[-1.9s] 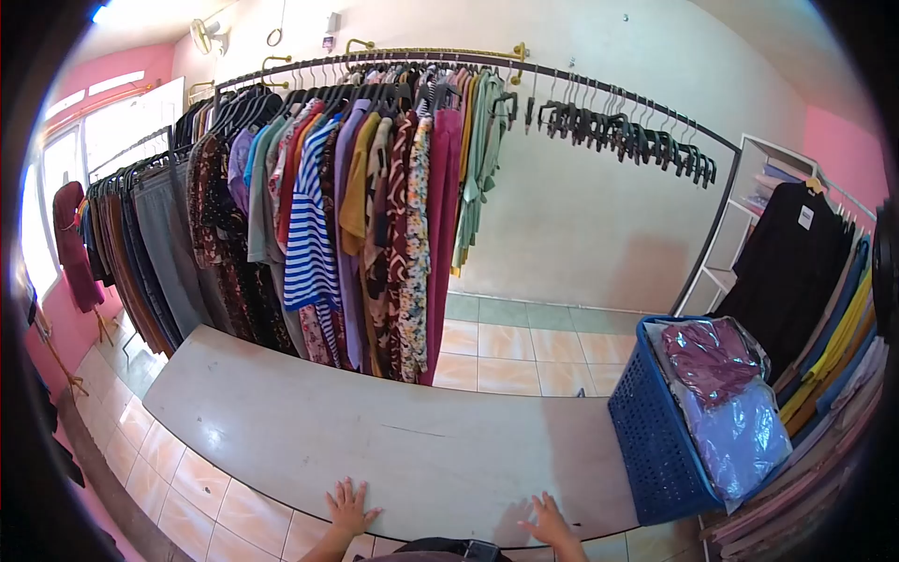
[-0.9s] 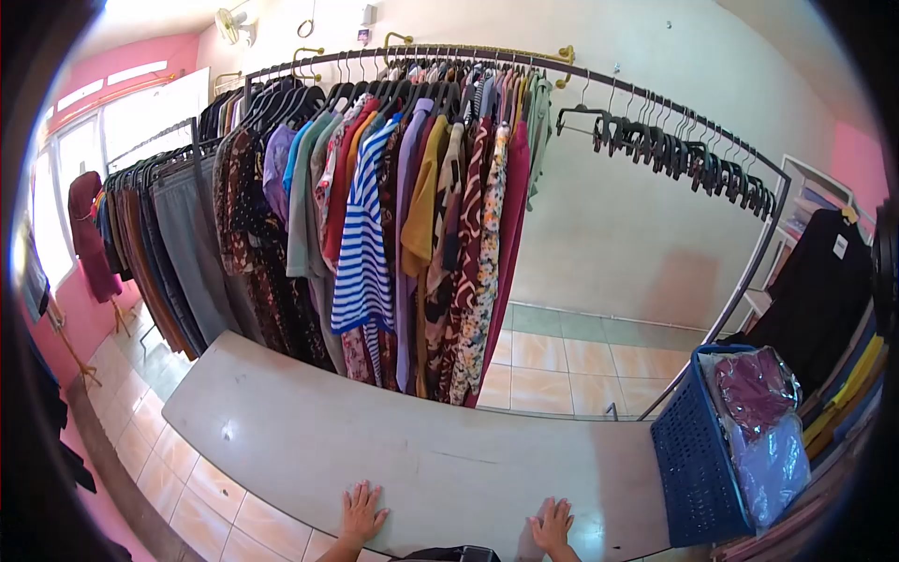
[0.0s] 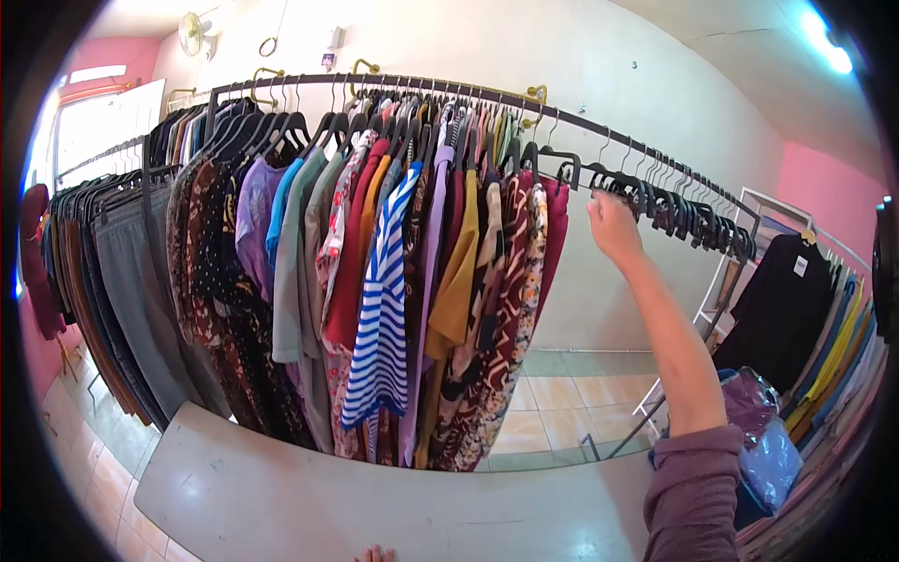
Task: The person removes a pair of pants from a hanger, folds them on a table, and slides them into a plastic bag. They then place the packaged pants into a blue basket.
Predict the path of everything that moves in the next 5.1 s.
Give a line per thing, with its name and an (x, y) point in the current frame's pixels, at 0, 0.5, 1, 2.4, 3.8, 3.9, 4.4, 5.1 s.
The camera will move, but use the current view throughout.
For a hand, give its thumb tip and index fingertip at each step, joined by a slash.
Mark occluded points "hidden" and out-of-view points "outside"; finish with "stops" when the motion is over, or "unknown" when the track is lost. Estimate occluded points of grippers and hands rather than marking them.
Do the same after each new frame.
magenta drawstring pants: (553, 239) (560, 233) (566, 228) (649, 523) outside outside outside outside
black clip hanger: (558, 157) (567, 144) (575, 132) (784, 496) outside outside (525, 504) (494, 485)

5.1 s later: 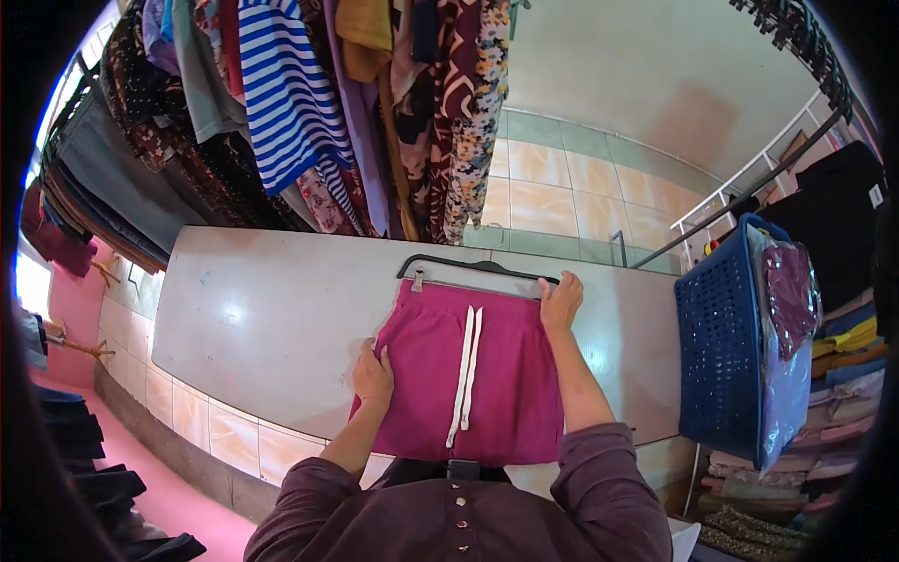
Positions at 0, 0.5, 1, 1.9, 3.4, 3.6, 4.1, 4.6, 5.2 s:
magenta drawstring pants: (468, 377) (464, 389) (446, 416) (459, 389) stops
black clip hanger: (485, 268) (484, 283) (484, 283) (479, 304) (485, 291) (486, 280) (597, 185) outside hidden
left hand: (384, 349)/(372, 341) (383, 350)/(371, 341) (371, 387)/(361, 374) (408, 330)/(375, 301) (413, 291)/(409, 291) (410, 277)/(408, 273) (413, 351)/(401, 316) (411, 361)/(402, 326) (410, 361)/(399, 323)

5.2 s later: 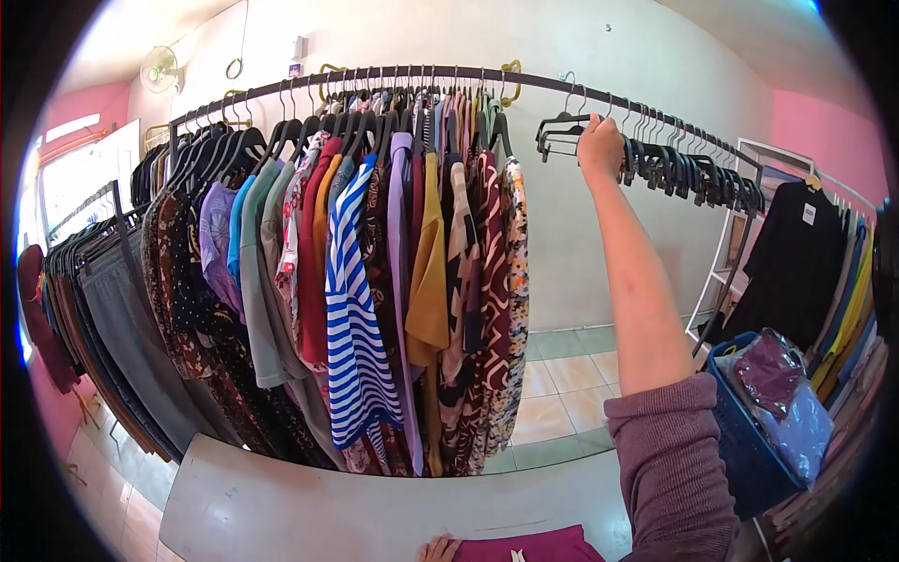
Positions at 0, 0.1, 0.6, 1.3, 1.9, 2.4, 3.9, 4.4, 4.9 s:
magenta drawstring pants: (523, 549) (523, 549) (523, 549) outside outside (744, 542) (454, 557) (476, 549) (476, 551)
left hand: outside/(457, 540) outside/(457, 540) outside/(459, 541) outside/(442, 555) (542, 531)/(533, 517) (582, 318)/(599, 307) outside/(313, 561) outside/(376, 547) outside
right hand: (593, 113)/(598, 130) (591, 117)/(597, 133) (603, 177)/(626, 164) outside/(602, 560) (701, 544)/(698, 533) unknown

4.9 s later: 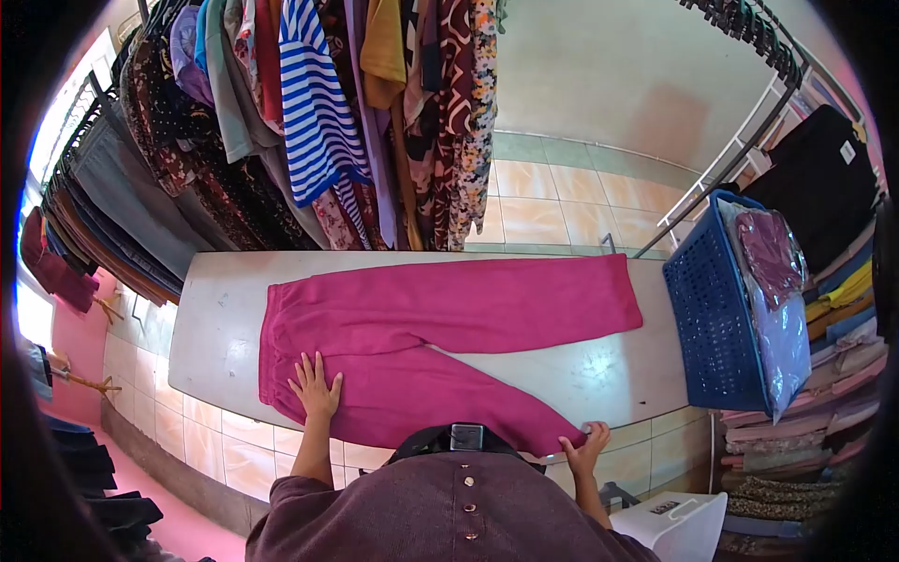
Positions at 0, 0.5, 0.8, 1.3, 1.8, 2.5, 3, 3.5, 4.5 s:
magenta drawstring pants: (438, 337) (454, 342) (455, 336) (460, 334) (474, 344) (460, 349) (455, 339) (456, 315) (474, 380)
right hand: (567, 434)/(588, 425) (604, 351)/(625, 339) (596, 379)/(602, 355) (617, 341)/(615, 338) (668, 363)/(663, 344) (622, 356)/(633, 338) (579, 281)/(567, 258) (612, 250)/(607, 246) (647, 421)/(649, 407)

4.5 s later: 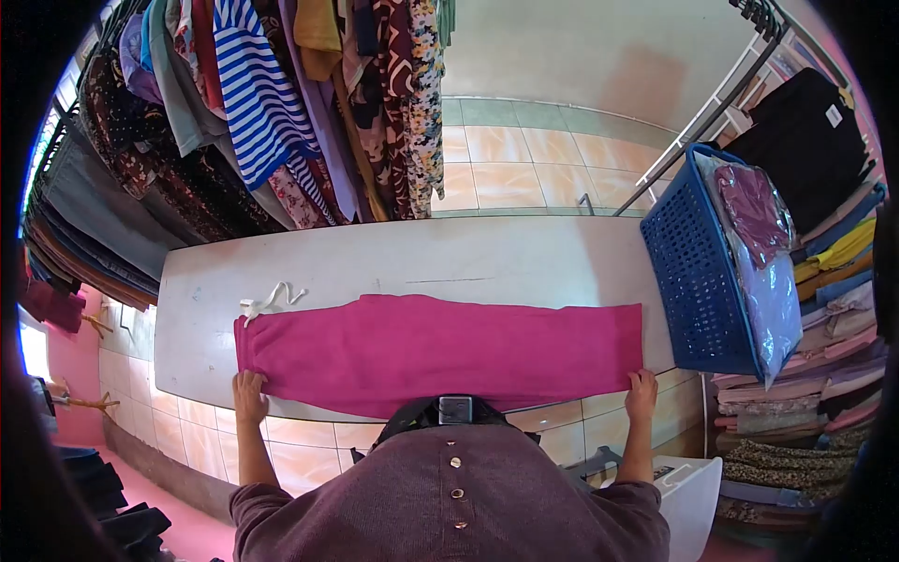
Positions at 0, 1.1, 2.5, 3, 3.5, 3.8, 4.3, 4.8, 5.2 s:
magenta drawstring pants: (442, 351) (434, 314) (437, 321) (439, 320) (441, 319) (447, 317) (441, 316) (447, 311) (432, 315)
left hand: (260, 387)/(256, 375) (282, 347)/(265, 330) (368, 287)/(367, 274) (378, 288)/(376, 275) (379, 277)/(368, 273) (380, 272)/(373, 265) (370, 268)/(357, 252) (348, 316)/(338, 287) (255, 335)/(250, 354)
right hand: (631, 385)/(632, 371) (613, 341)/(607, 331) (570, 315)/(592, 286) unknown

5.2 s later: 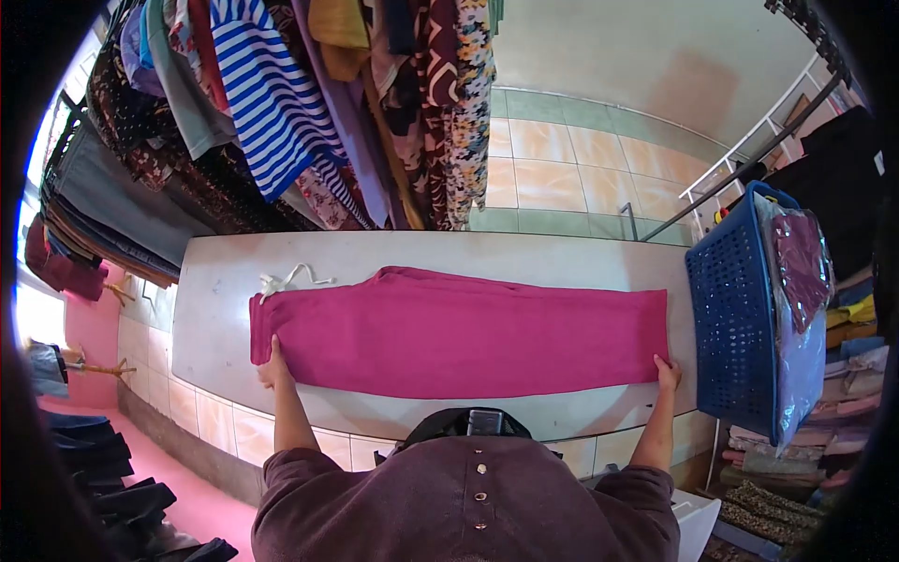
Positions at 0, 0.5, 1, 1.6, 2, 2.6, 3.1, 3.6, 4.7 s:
magenta drawstring pants: (461, 336) (459, 338) (463, 338) (431, 352) (387, 342) stops
left hand: (274, 339)/(268, 356) (313, 338)/(291, 328) (445, 360)/(435, 326) (395, 332)/(405, 323) (377, 348)/(378, 333) (415, 347)/(400, 311) (412, 352)/(398, 314) (395, 394)/(402, 363) (377, 391)/(396, 366)
right hand: (655, 354)/(668, 354) (651, 354)/(676, 346) (643, 367)/(649, 370) (553, 348)/(567, 327) (453, 388)/(473, 342) (449, 347)/(464, 310) (474, 327)/(492, 295) (475, 408)/(484, 386) (508, 412)/(508, 380)

